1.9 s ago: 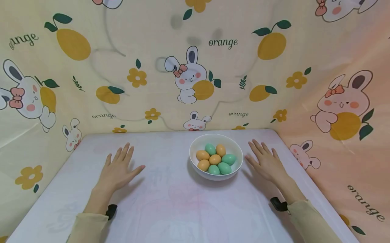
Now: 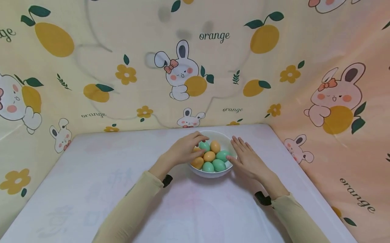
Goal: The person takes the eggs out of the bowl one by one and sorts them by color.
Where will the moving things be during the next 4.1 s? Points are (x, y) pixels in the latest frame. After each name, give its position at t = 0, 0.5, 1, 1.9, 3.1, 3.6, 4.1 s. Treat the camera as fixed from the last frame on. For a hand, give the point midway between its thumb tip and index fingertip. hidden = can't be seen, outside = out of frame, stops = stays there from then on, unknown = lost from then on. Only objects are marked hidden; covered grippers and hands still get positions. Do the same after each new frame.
orange egg: (209, 157) (209, 157) (210, 157) (209, 155) (183, 139) (155, 138) (133, 144)
left hand: (210, 146) (215, 153) (216, 157) (215, 155) (187, 139) (160, 139) (138, 144)

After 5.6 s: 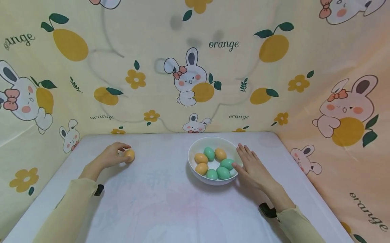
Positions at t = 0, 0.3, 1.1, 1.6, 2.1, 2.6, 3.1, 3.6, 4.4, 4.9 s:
left hand: (135, 153) (137, 148) (165, 135) (190, 135) (209, 139) (220, 148) (223, 152) (227, 156) stops

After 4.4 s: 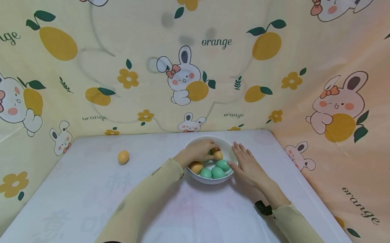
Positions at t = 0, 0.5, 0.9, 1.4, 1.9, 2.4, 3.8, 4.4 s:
orange egg: (218, 155) (218, 153) (218, 152) (209, 147) (196, 143) (179, 140) (140, 155) (137, 157)
left hand: (222, 155) (223, 153) (222, 151) (213, 148) (200, 143) (184, 140) (145, 155) (143, 157)

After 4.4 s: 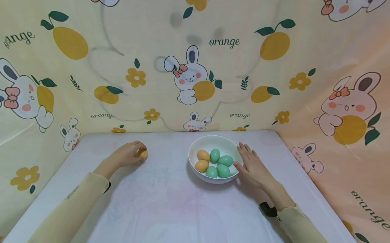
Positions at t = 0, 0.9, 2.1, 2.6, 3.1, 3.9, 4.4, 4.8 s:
left hand: (149, 155) (148, 154) (183, 142) (201, 144) (212, 151) (214, 157) stops

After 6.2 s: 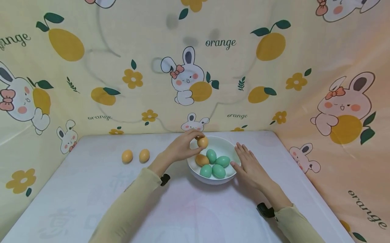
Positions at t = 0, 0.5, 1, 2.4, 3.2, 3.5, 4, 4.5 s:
orange egg: (202, 142) (188, 137) (173, 137) (153, 154) stops
left hand: (207, 143) (193, 137) (177, 138) (159, 154) (158, 155) (158, 154) (167, 150) (181, 147)

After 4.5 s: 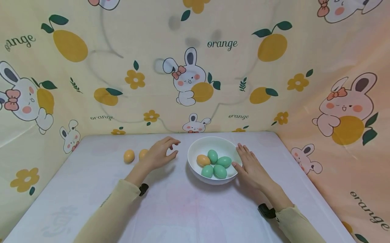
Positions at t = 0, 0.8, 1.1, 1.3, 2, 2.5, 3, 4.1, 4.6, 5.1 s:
orange egg: (204, 161) (204, 161) (204, 161) (205, 161) (206, 161) (206, 161) (206, 161) (207, 152) (198, 145) (185, 143)
left hand: (182, 147) (205, 149) (209, 153) (211, 156) (214, 162) (212, 161) (211, 161) (212, 154) (202, 146) (190, 143)

